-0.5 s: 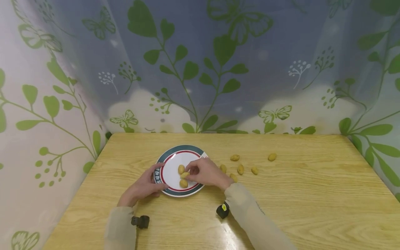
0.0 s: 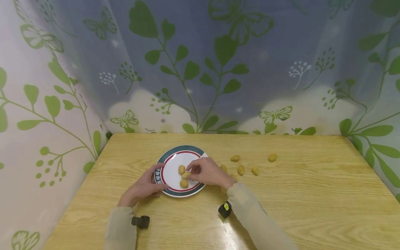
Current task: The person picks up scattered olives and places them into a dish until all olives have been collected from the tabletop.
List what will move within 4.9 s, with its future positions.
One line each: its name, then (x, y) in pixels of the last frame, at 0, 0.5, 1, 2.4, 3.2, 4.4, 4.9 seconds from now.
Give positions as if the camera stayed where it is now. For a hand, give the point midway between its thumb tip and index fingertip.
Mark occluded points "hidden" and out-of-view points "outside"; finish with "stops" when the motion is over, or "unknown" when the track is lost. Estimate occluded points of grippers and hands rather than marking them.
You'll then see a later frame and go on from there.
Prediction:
right hand: (188, 173) (189, 171) (194, 170) (221, 177) (226, 183) (222, 187) (223, 187)

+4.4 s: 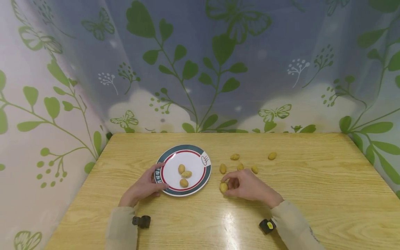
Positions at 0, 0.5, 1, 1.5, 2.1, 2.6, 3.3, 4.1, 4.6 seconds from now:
yellow-green olive: (223, 187) (224, 187) (221, 178) (213, 171) (204, 169) (194, 170) (183, 172) (178, 175) (178, 177)
right hand: (222, 186) (223, 186) (220, 178) (212, 171) (204, 169) (195, 170) (184, 172) (179, 175) (178, 176)

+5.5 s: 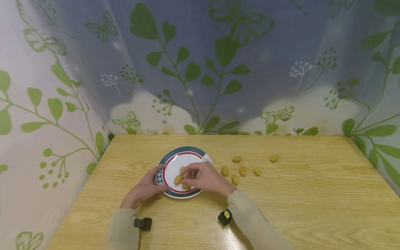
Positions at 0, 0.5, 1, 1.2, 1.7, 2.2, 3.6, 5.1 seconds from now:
right hand: (183, 177) (192, 173) (203, 170) (206, 168) (216, 166) (228, 164) (257, 157) (272, 157)

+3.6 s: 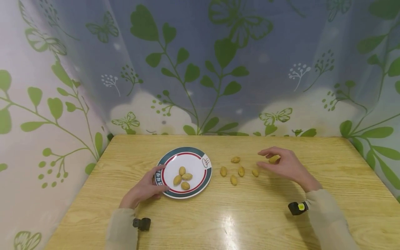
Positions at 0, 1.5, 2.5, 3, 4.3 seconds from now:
right hand: (256, 157) (271, 158) (272, 158) (270, 160) (264, 157)

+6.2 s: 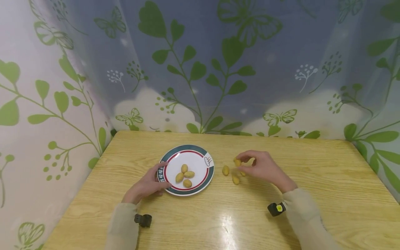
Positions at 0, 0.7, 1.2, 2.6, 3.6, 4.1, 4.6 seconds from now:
yellow-green olive: (238, 162) (229, 167) (220, 170) (199, 176) (194, 181) stops
right hand: (235, 162) (226, 166) (219, 169) (198, 175) (197, 177) (202, 173) (211, 170)

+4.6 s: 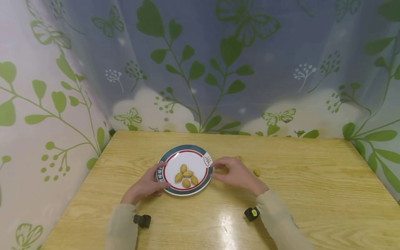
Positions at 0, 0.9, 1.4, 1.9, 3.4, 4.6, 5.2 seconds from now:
yellow-green olive: (224, 170) (224, 170) (225, 170) (225, 170) (215, 166) (188, 166) (180, 167)
right hand: (210, 170) (222, 166) (223, 168) (223, 168) (212, 165) (188, 164) (180, 166)

